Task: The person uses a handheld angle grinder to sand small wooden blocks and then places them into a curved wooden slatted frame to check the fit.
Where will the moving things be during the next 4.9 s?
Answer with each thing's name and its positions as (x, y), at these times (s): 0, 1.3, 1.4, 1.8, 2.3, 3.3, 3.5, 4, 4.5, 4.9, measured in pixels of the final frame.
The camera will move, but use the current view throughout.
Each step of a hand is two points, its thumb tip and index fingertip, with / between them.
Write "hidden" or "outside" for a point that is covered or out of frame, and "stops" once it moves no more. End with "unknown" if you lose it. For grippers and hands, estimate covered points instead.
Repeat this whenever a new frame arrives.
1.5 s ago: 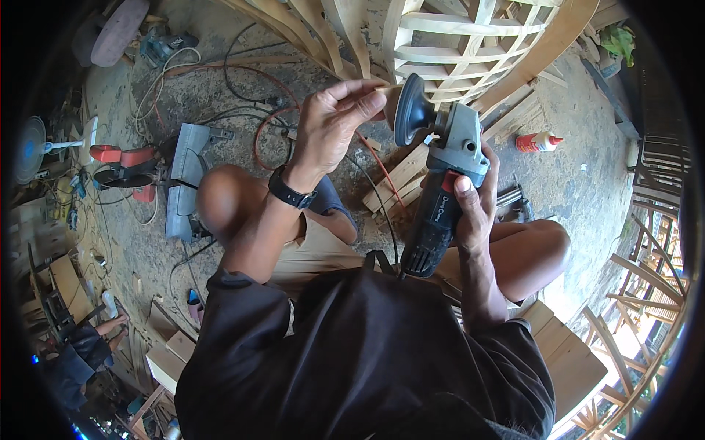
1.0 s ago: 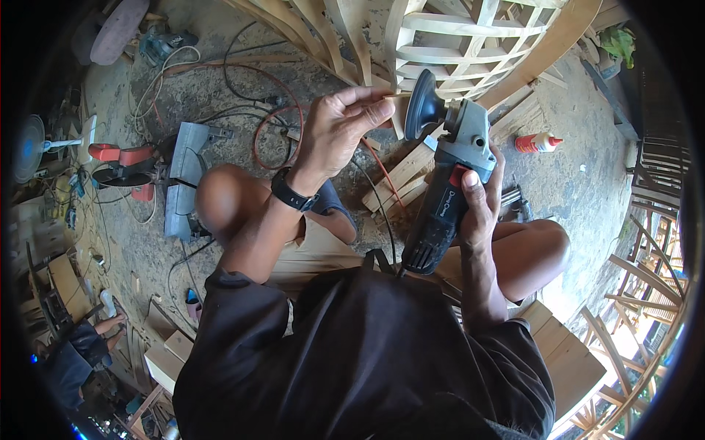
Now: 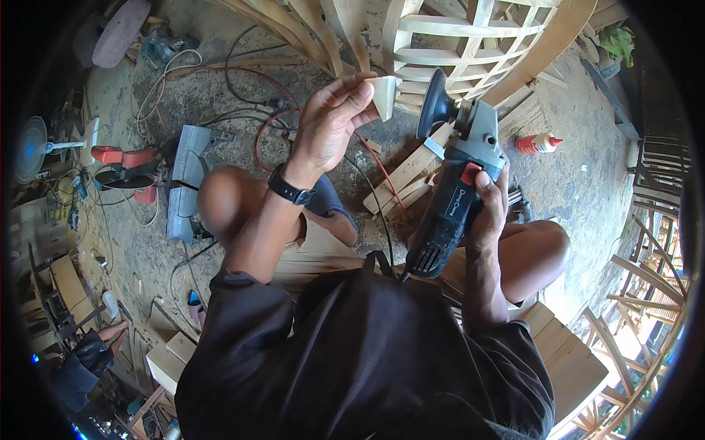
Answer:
angle grinder: (460, 183) (442, 186) (447, 183) (446, 188) (454, 180) (446, 186) stops
small wedge-shaped wooden block: (383, 95) (385, 105) (391, 112) (388, 104) (395, 117) (394, 109) (394, 107) stops
left hand: (364, 84)/(379, 78) (374, 97)/(382, 91) (381, 103)/(389, 97) (374, 95)/(382, 89) (380, 105)/(389, 100) (380, 106)/(386, 92) (381, 104)/(387, 89) (386, 106)/(384, 86) (392, 111)/(386, 91) (390, 112)/(387, 91)
right hand: (481, 174)/(483, 139) (452, 176)/(468, 140) (461, 174)/(471, 140) (457, 179)/(467, 142) (468, 170)/(480, 138) (460, 176)/(474, 141) (461, 177)/(473, 142) (467, 181)/(469, 145) stops

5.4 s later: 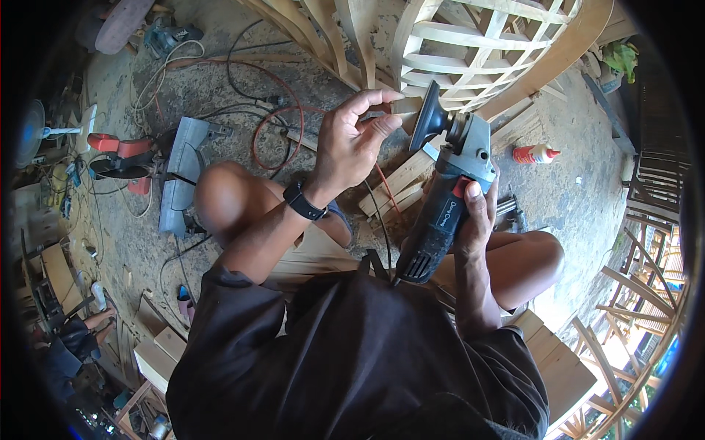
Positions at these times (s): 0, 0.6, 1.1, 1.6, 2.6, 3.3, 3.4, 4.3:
small wedge-shaped wooden block: (408, 111) (405, 111) (378, 83) (401, 110) (404, 115) (340, 82) (345, 81) (385, 82)
left hand: (400, 117)/(395, 95) (397, 117)/(394, 98) (364, 89)/(365, 67) (393, 116)/(390, 94) (395, 121)/(391, 101) (316, 79)/(327, 62) (322, 78)/(335, 63) (366, 73)/(381, 63)
right hand: (473, 184)/(477, 150) (473, 187)/(477, 151) (462, 190)/(471, 153) (464, 190)/(476, 153) (467, 190)/(478, 153) (446, 179)/(465, 142) (447, 180)/(465, 143) (484, 184)/(488, 151)

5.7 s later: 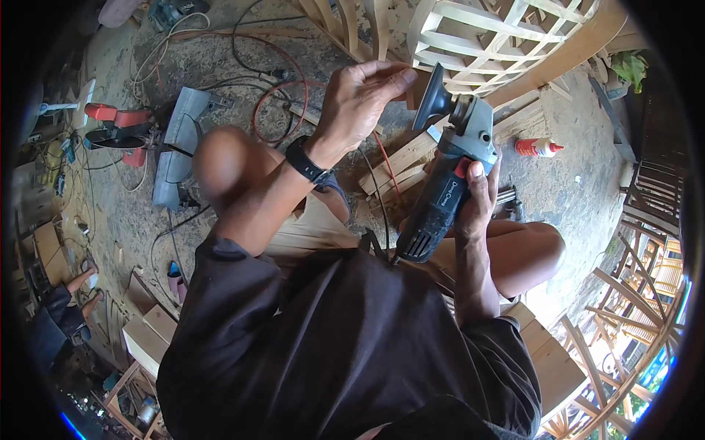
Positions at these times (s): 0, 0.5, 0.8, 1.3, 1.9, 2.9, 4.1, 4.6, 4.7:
angle grinder: (453, 176) (457, 174) (449, 177) (483, 176) (515, 173) (569, 306) (556, 295) (575, 206) (569, 190)
small wedge-shaped wooden block: (416, 88) (420, 91) (413, 85) (396, 66) (508, 24) hidden hidden hidden hidden
small angled wooden block: hidden hidden hidden hidden hidden hidden (473, 186) (586, 20) outside
left hand: (409, 76)/(410, 71) (414, 79)/(414, 74) (405, 69)/(406, 66) (372, 53)/(386, 35) (495, 5)/outside (443, 194)/(451, 190) (475, 183)/(476, 187) (594, 32)/(588, 11) unknown
right hand: (475, 164)/(476, 138) (477, 162)/(481, 134) (469, 165)/(474, 136) (517, 166)/(514, 140) (550, 169)/(537, 142) (591, 318)/(591, 291) (571, 318)/(569, 288) (599, 225)/(596, 206) (595, 208)/(593, 189)

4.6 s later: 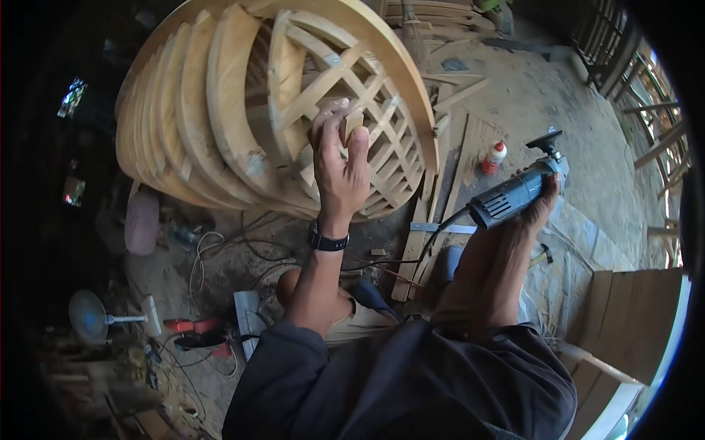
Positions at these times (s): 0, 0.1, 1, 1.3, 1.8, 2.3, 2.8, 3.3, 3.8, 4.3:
angle grinder: (527, 187) (513, 181) (515, 181) (522, 184) (531, 186) (541, 175) (543, 173) (532, 170) (537, 187) (536, 193)
small angled wooden block: (352, 124) (320, 110) (281, 91) (285, 94) (293, 92) (309, 103) (307, 110) (309, 114) (296, 98) (289, 89)
left hand: (359, 129)/(350, 108) (334, 110)/(316, 94) (301, 92)/(279, 83) (303, 99)/(267, 78) (307, 98)/(296, 103) (314, 112)/(297, 100) (317, 120)/(291, 98) (316, 119)/(297, 101) (307, 105)/(296, 100) (309, 87)/(264, 91)
right hand: (555, 174)/(542, 164) (542, 166)/(529, 155) (545, 164)/(531, 154) (551, 169)/(536, 160) (556, 170)/(537, 160) (562, 166)/(541, 155) (562, 167)/(547, 153) (554, 165)/(537, 151) (561, 174)/(537, 163) (567, 184)/(542, 167)

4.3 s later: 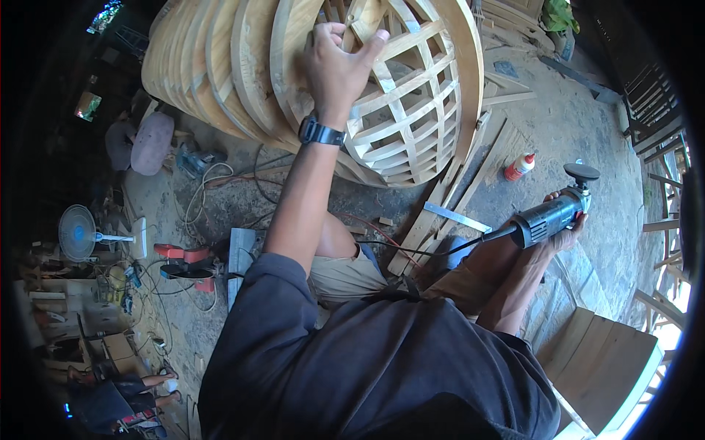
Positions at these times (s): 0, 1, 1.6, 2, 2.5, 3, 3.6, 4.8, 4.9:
angle grinder: (554, 213) (457, 243) (425, 249) stops
small angled wooden block: (363, 33) (364, 179) (369, 193) (371, 194) (365, 196) (368, 194) (374, 199) (386, 202) (386, 203)
left hand: (386, 38)/(335, 27) (353, 188)/(355, 168) (359, 198)/(365, 183) (360, 200)/(368, 185) (354, 198)/(363, 181) (360, 199)/(366, 185) (369, 205)/(371, 187) (380, 206)/(378, 195) (381, 207)/(380, 196)
right hand: (584, 216)/(567, 192) (486, 228)/(455, 218) (440, 225)/(424, 229) (439, 225)/(414, 229) (446, 225)/(421, 228) (445, 226)/(423, 231) (440, 226)/(418, 232) stops

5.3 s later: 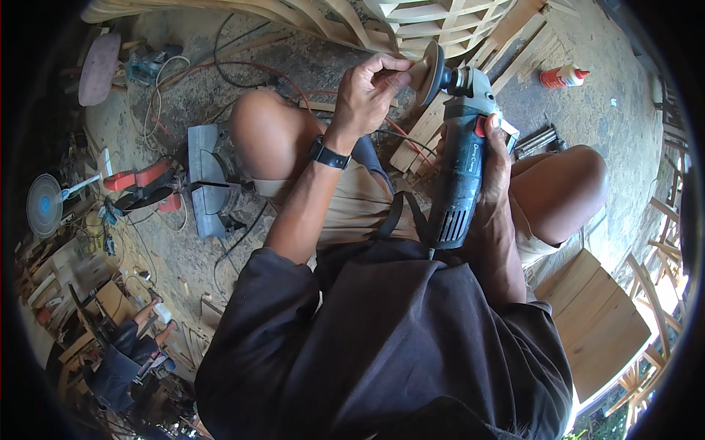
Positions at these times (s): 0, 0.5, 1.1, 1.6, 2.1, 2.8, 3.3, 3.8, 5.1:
right hand: (496, 115)/(458, 119) (488, 116)/(460, 118) (488, 116)/(457, 117) (483, 119)/(463, 119) (489, 116)/(462, 118) (482, 121)/(466, 119) stops

